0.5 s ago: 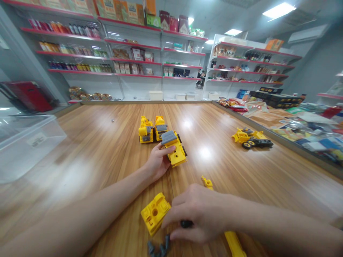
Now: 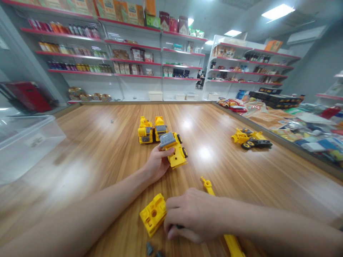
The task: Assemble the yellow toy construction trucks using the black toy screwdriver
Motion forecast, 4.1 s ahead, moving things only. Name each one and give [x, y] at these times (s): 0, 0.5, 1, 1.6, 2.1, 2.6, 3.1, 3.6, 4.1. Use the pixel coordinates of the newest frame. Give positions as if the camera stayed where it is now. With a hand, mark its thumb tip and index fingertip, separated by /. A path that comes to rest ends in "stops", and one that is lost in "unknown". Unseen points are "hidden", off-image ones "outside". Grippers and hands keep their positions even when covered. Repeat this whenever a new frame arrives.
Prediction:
yellow toy truck with gray cab roof: [174, 149] [169, 147] [177, 151] [181, 151] [185, 154] [184, 154] [181, 151] stops
black toy screwdriver: [180, 227] [194, 171] [198, 166] [200, 162] [198, 162] [198, 162] [199, 156] [195, 155] [194, 154]
left hand: [176, 149]/[175, 141] [167, 146]/[174, 144] [174, 152]/[181, 152] [179, 152]/[184, 150] [178, 149]/[188, 151] [180, 152]/[189, 153] [175, 147]/[185, 148] stops
right hand: [171, 240]/[171, 233] [184, 170]/[181, 172] [188, 163]/[185, 162] [189, 159]/[188, 160] [186, 162]/[189, 163] [187, 160]/[188, 163] [194, 158]/[189, 151] [190, 159]/[188, 152] [189, 157]/[189, 151]

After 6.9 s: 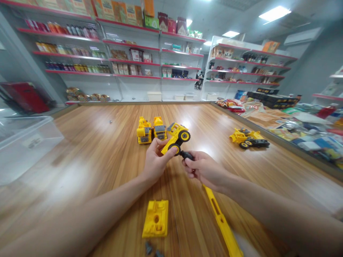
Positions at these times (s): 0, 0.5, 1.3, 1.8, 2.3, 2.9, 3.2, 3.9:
yellow toy truck with gray cab roof: [175, 140] [180, 143] [180, 143] [180, 143] [178, 145] [173, 148] stops
black toy screwdriver: [186, 156] [186, 165] [186, 162] [186, 161] [194, 156] [190, 163] [190, 161] [187, 159]
left hand: [176, 149]/[167, 148] [178, 152]/[170, 149] [179, 155]/[171, 148] [178, 152]/[171, 148] [178, 159]/[179, 147] [183, 174]/[187, 152] [182, 175]/[181, 163] [176, 167]/[181, 158]

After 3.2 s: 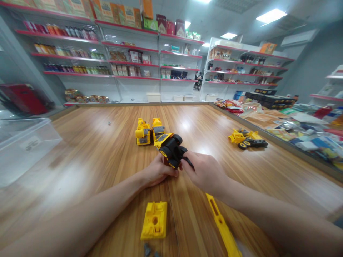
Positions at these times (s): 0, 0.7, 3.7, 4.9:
yellow toy truck with gray cab roof: [170, 148] [172, 150] [163, 146] [169, 143]
black toy screwdriver: [188, 162] [185, 160] hidden [206, 213]
left hand: [180, 176]/[180, 164] [174, 168]/[179, 158] [172, 160]/[176, 142] [178, 150]/[177, 150]

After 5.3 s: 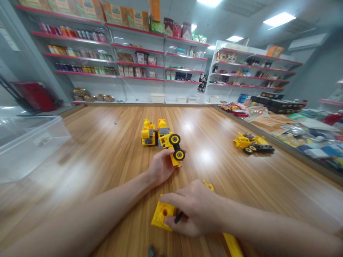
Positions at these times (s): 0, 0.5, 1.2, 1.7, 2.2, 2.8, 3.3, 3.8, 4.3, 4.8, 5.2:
yellow toy truck with gray cab roof: [173, 148] [175, 151] [179, 150] [179, 149] [181, 149] [180, 150] [180, 150] [181, 149] [183, 150] [186, 154] [186, 151]
black toy screwdriver: [178, 217] [187, 201] [192, 194] [195, 181] [201, 161] [198, 165] [198, 165] [203, 160] [203, 165] stops
yellow rectangular mounting plate: [164, 213] [169, 207] [176, 201] [176, 179] [187, 156] [186, 161] [185, 160] [187, 158] [188, 161] [188, 169] [188, 164]
left hand: [177, 149]/[180, 147] [182, 151]/[180, 146] [180, 153]/[179, 143] [180, 152]/[178, 142] [178, 149]/[181, 142] [185, 158]/[182, 146] [184, 157]/[183, 148] [183, 155]/[184, 148] [185, 160]/[185, 149] [186, 164]/[190, 152] [188, 165]/[190, 152]
right hand: [169, 222]/[163, 202] [179, 219]/[179, 194] [183, 199]/[185, 189] [188, 178]/[191, 179] [196, 161]/[201, 165] [194, 165]/[200, 168] [193, 165]/[194, 162] [197, 159]/[192, 154] [190, 167]/[186, 153] [190, 165]/[188, 159] [193, 163]/[186, 155]

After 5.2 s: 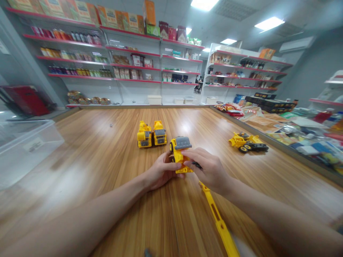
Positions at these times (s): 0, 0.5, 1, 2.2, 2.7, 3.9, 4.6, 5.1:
black toy screwdriver: [197, 165] [197, 166] [196, 168] [170, 250] [188, 190] [198, 159] [195, 161] [192, 156]
yellow rectangular mounting plate: [184, 165] [182, 165] [182, 167] [179, 159] [179, 160] [180, 160] [182, 162] [183, 163]
left hand: [183, 166]/[185, 153] [183, 167]/[184, 152] [184, 167]/[185, 153] [179, 161]/[178, 149] [179, 161]/[180, 150] [181, 160]/[182, 151] stops
right hand: [188, 163]/[181, 155] [190, 163]/[180, 154] [189, 164]/[179, 155] outside [180, 187]/[177, 185] [193, 160]/[191, 158] [193, 164]/[191, 158] [193, 161]/[187, 148]

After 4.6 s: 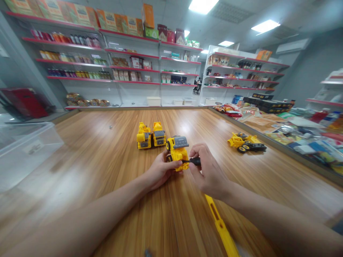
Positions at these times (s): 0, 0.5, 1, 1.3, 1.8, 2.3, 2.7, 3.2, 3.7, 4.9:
black toy screwdriver: [194, 161] [191, 157] [189, 157] stops
right hand: [192, 164]/[191, 158] [192, 161]/[186, 148] [196, 160]/[187, 152] [196, 160]/[188, 154] [197, 160]/[187, 155] [193, 161]/[186, 153] stops

